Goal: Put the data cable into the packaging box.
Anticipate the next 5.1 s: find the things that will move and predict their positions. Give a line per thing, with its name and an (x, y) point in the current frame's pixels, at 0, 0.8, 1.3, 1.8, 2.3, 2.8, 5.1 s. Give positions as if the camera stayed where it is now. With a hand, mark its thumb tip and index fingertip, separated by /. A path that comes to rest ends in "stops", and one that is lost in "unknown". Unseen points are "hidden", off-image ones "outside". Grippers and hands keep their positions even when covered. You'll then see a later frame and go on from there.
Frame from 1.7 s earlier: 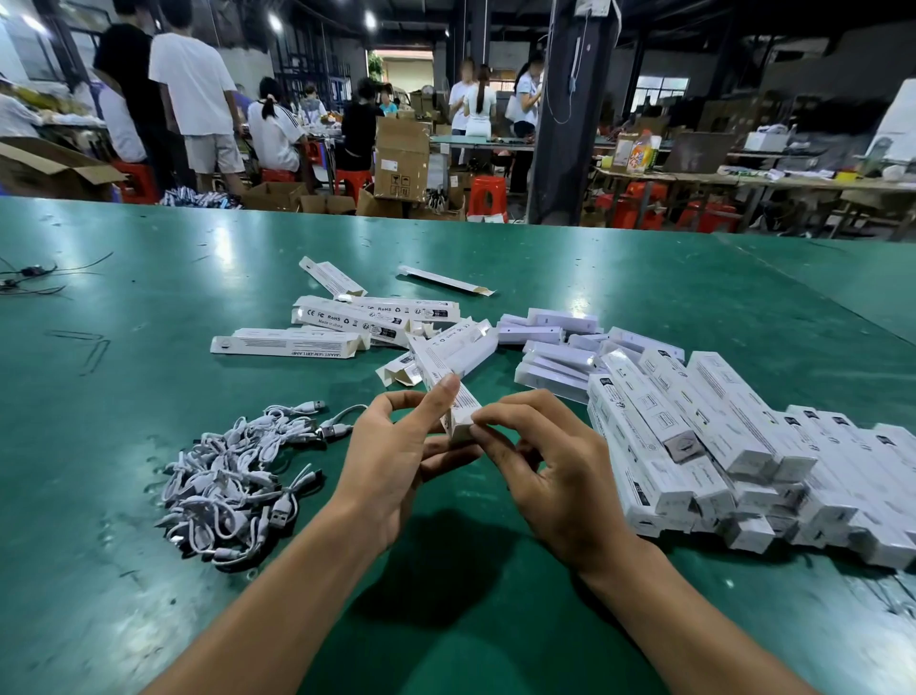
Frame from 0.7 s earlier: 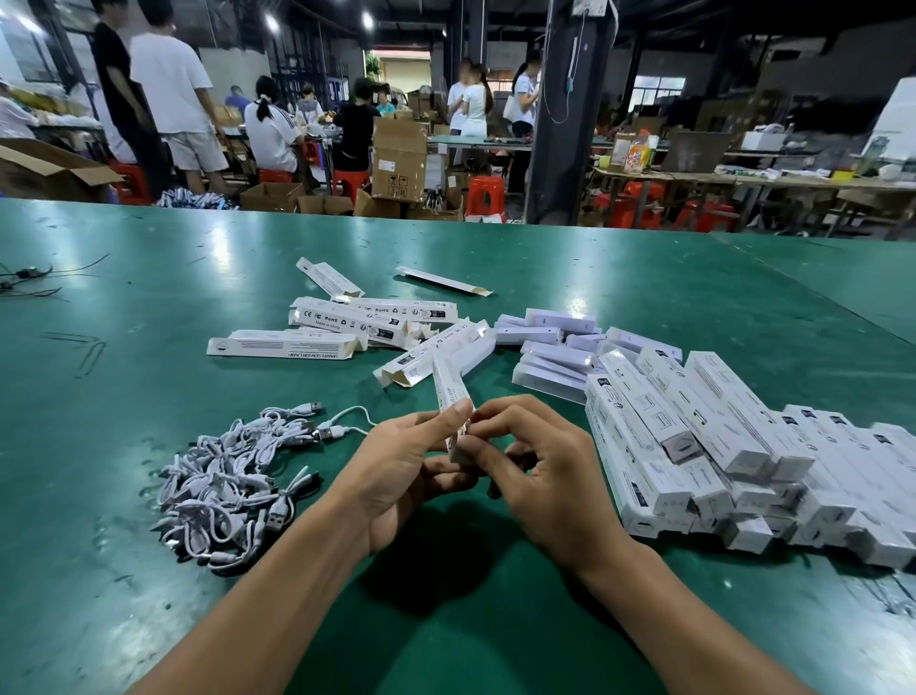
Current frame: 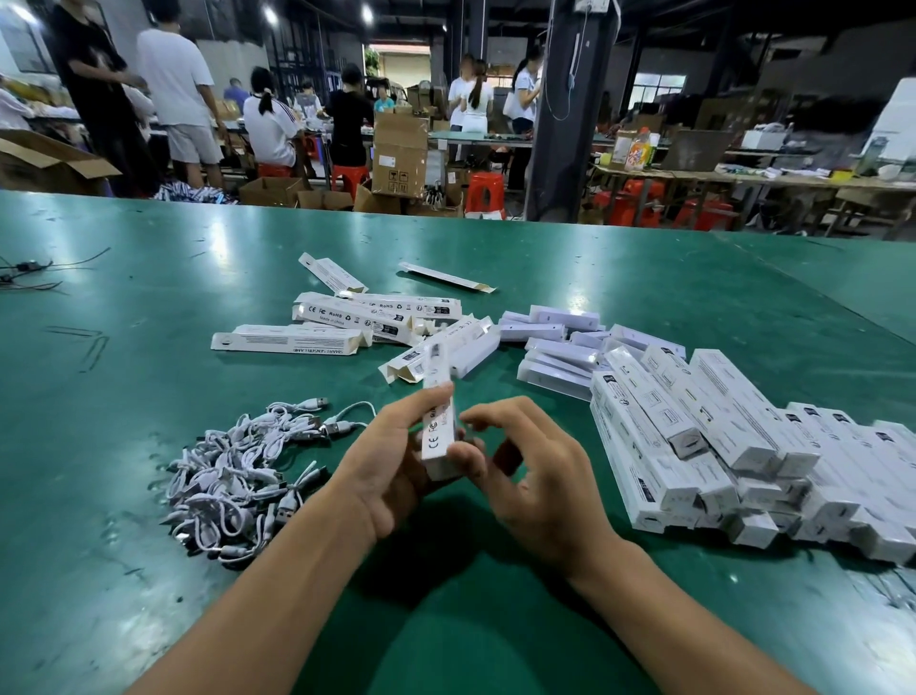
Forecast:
long white packaging box: (438, 408) (467, 397) (471, 402) (478, 409) (478, 410) (487, 402) (403, 353)
pale purple lamp bar: (554, 380) (551, 372) (536, 389) (578, 354) (574, 356) hidden hidden
left hand: (450, 387)/(457, 406) (461, 418)/(435, 415) (463, 425)/(434, 435) (469, 428)/(449, 421) (476, 436)/(456, 421) (478, 430)/(461, 405) (419, 392)/(399, 380)
right hand: (459, 436)/(462, 428) (518, 405)/(518, 381) (540, 379)/(553, 362) (596, 340)/(627, 326) (585, 344)/(627, 339) (541, 357)/(538, 363) (423, 432)/(428, 426)

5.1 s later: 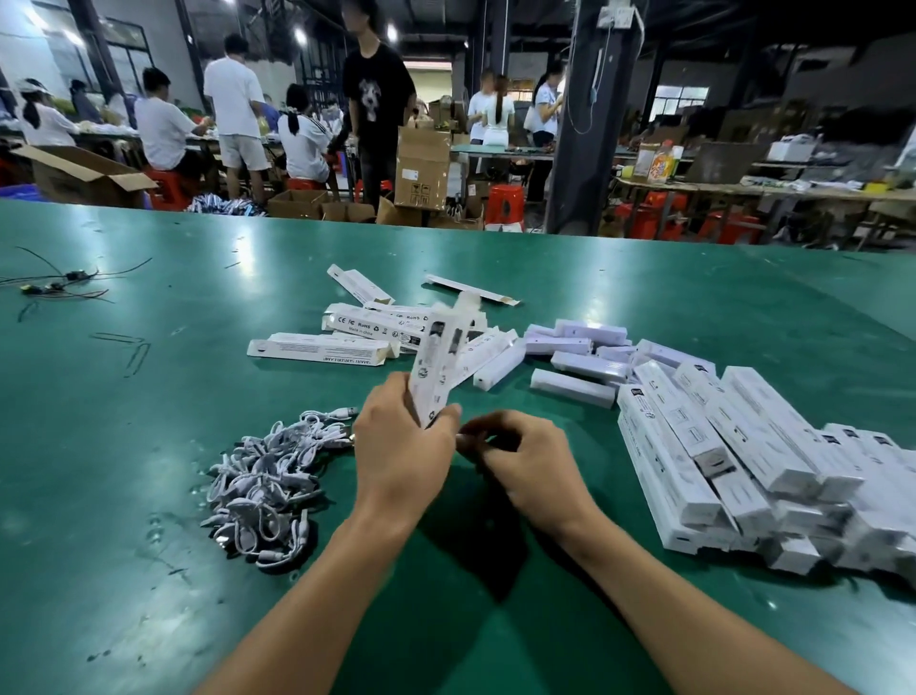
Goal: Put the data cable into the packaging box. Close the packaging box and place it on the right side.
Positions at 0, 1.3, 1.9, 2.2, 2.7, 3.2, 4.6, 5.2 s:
long white packaging box: (437, 365) (492, 436) (538, 420) (536, 422) (544, 432) (544, 427) (529, 435) (525, 435)
coiled white data cable: (464, 437) (512, 425) (582, 383) (588, 388) hidden hidden hidden hidden
left hand: (452, 405)/(432, 392) (518, 429)/(511, 426) (506, 449)/(506, 411) (509, 450)/(502, 419) (514, 458)/(512, 426) (523, 465)/(511, 431) (494, 457)/(501, 436) (483, 451)/(495, 438)
right hand: (456, 444)/(461, 438) (516, 438)/(519, 408) (597, 381)/(586, 370) (602, 382)/(588, 377) (575, 388)/(581, 392) (571, 385)/(554, 367) (566, 408)/(554, 401) (549, 416)/(546, 383)

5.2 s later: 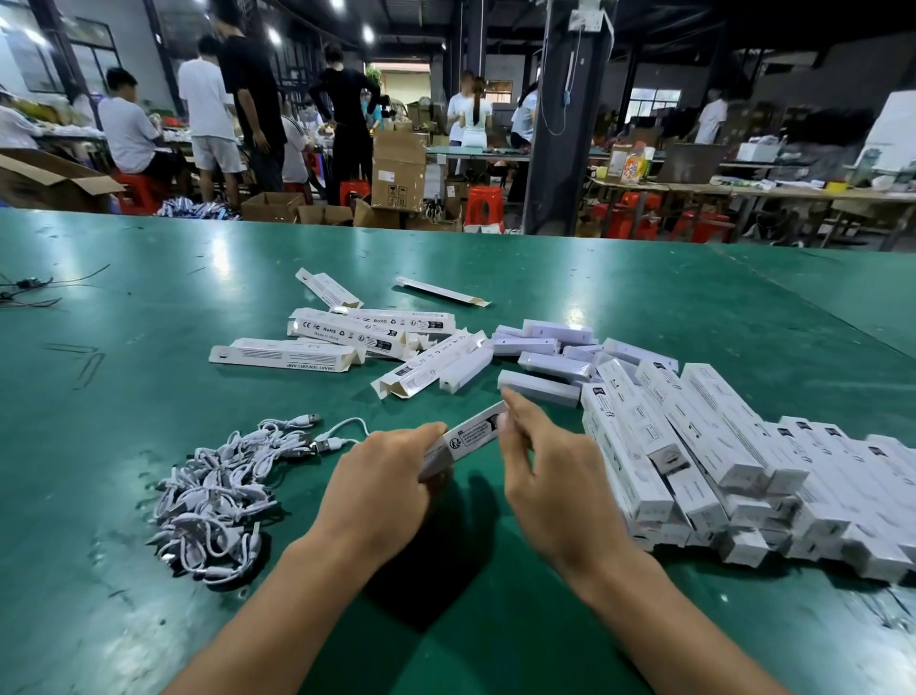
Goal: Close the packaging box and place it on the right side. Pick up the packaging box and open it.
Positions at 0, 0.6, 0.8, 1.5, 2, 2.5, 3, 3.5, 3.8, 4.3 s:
long white packaging box: (464, 438) (598, 483) stops
long white packaging box: (426, 364) (426, 364) (420, 358) (426, 392) (427, 406) (459, 422) (479, 422) (474, 395) (461, 388) (444, 388)
left hand: (440, 454)/(451, 441) (470, 446)/(471, 443) (399, 431)/(408, 418) (408, 401)/(407, 413) (430, 411)/(431, 415) (454, 411)/(470, 418) (464, 408)/(487, 422) (462, 398)/(490, 410) (456, 393)/(479, 405) (451, 407)/(469, 399)
right hand: (502, 417)/(501, 384) (505, 406)/(496, 373) (412, 416)/(400, 355) (446, 447)/(422, 428) (488, 445)/(487, 405) (468, 452)/(462, 412) (485, 451)/(464, 438) (483, 427)/(485, 401) (492, 432)/(486, 414) (484, 424)/(486, 410)

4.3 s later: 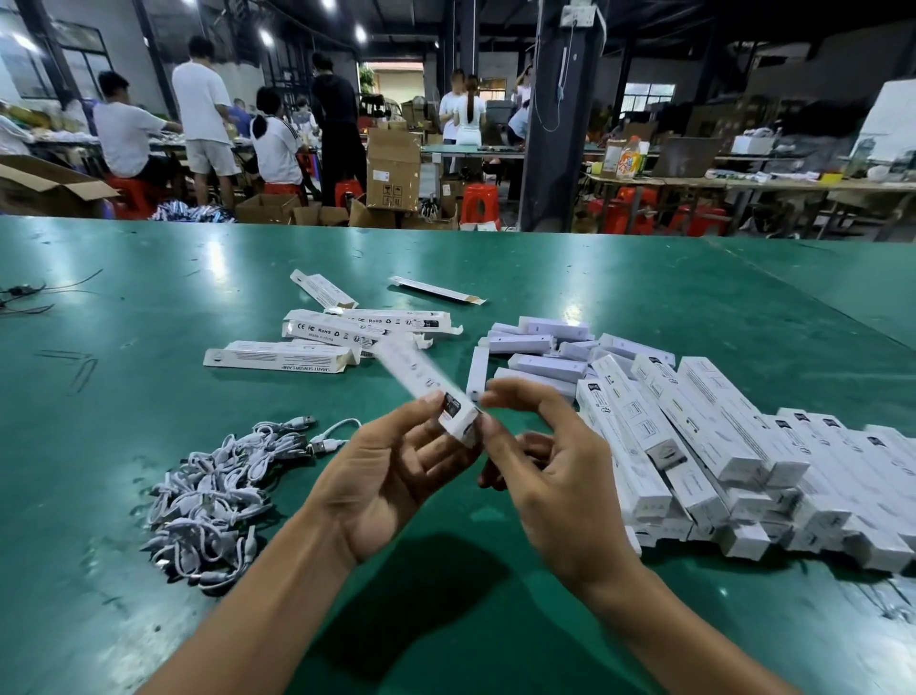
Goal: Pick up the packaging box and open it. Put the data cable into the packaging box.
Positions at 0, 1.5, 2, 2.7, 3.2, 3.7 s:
long white packaging box: (428, 387) (441, 401) (450, 407) (442, 398) (438, 397) (447, 406)
pale purple lamp bar: (547, 367) (527, 333) (525, 341) hidden hidden hidden
left hand: (444, 407)/(463, 398) (438, 419)/(400, 454) (449, 424)/(433, 459) (449, 421)/(429, 413) (451, 425)/(424, 401) (459, 431)/(432, 404)
right hand: (477, 422)/(479, 408) (541, 316)/(565, 304) (533, 325)/(553, 319) (472, 328)/(475, 357) (471, 340)/(469, 357) (483, 346)/(475, 361)

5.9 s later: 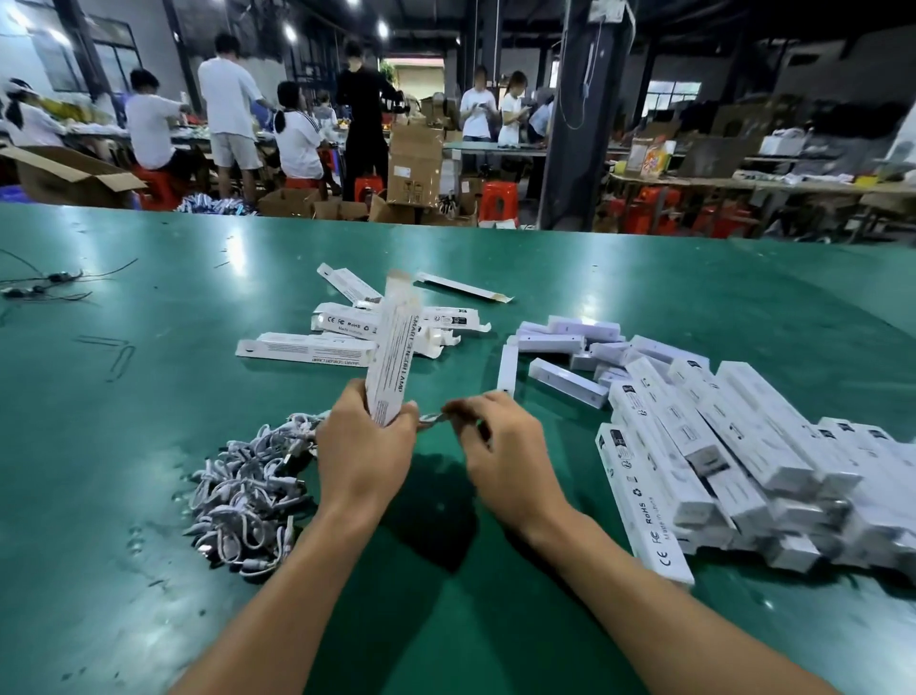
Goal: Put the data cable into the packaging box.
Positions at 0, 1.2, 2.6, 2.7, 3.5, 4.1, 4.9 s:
long white packaging box: (392, 354) (459, 412) (515, 423) (515, 421) (513, 424) (499, 410) (531, 416)
coiled white data cable: (432, 418) (498, 421) (571, 373) hidden hidden hidden hidden
left hand: (411, 404)/(394, 406) (500, 428)/(499, 426) (506, 444)/(484, 454) (507, 447)/(481, 456) (506, 447)/(489, 452) (482, 441)/(477, 394) (524, 454)/(529, 425)
right hand: (454, 415)/(442, 409) (498, 423)/(497, 417) (575, 382)/(572, 361) (567, 383)/(569, 364) (540, 390)/(538, 413) (556, 376)/(548, 376) (568, 385)/(558, 372)

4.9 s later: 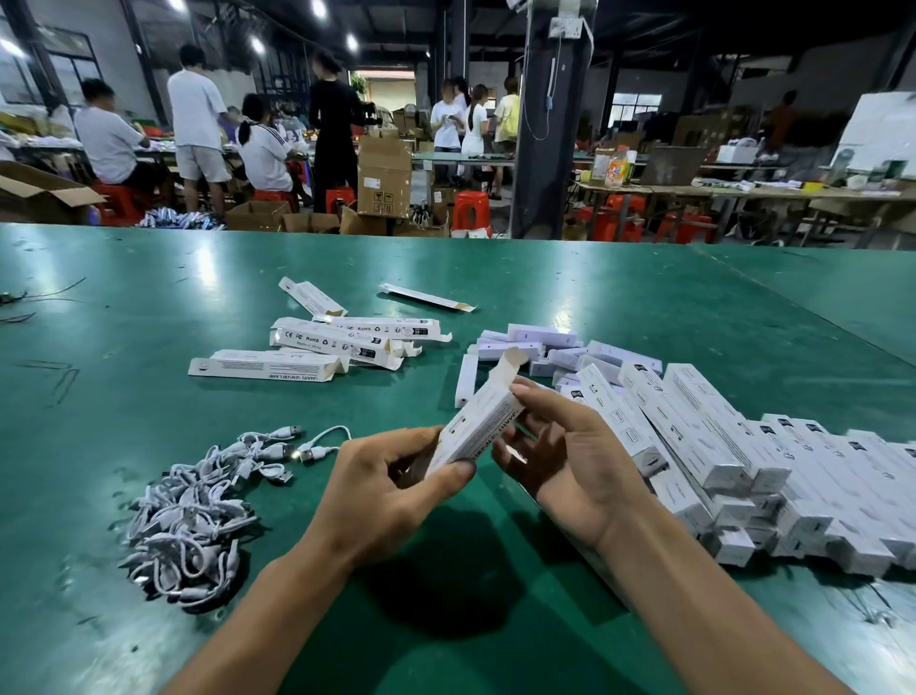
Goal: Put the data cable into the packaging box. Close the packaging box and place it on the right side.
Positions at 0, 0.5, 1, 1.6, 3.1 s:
long white packaging box: (474, 426) (446, 465) (445, 478) (438, 483) (602, 405)
left hand: (466, 463)/(473, 435) (475, 442)/(476, 454) (465, 461)/(471, 465) (467, 455)/(465, 477) (451, 474)/(453, 472)
right hand: (507, 394)/(501, 380) (519, 370)/(491, 374) (515, 391)/(505, 397) (495, 399)/(494, 404) (563, 448)/(550, 402)

